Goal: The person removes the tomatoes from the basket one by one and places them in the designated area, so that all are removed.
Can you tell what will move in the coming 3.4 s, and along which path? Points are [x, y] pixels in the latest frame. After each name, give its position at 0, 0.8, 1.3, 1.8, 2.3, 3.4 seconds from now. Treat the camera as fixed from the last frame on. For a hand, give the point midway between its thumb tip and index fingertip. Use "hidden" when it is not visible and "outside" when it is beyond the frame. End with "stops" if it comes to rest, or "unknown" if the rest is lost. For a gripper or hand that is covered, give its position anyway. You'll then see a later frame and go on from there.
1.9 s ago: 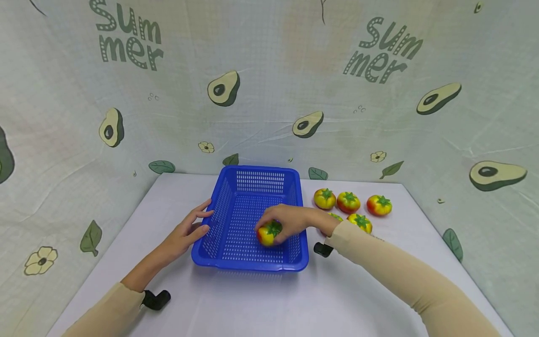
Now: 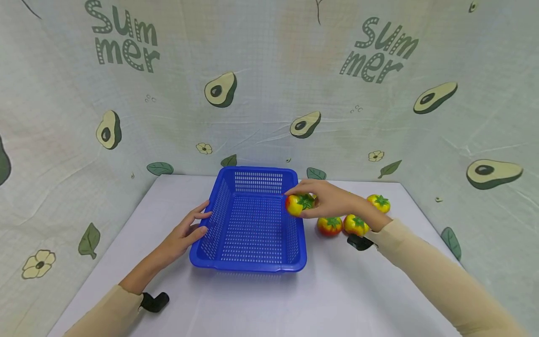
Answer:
red and yellow tomato: [299, 204] [346, 203] [374, 209] [388, 216] [389, 223] [388, 226]
right hand: [294, 208] [343, 205] [372, 211] [386, 218] [388, 224] [387, 228]

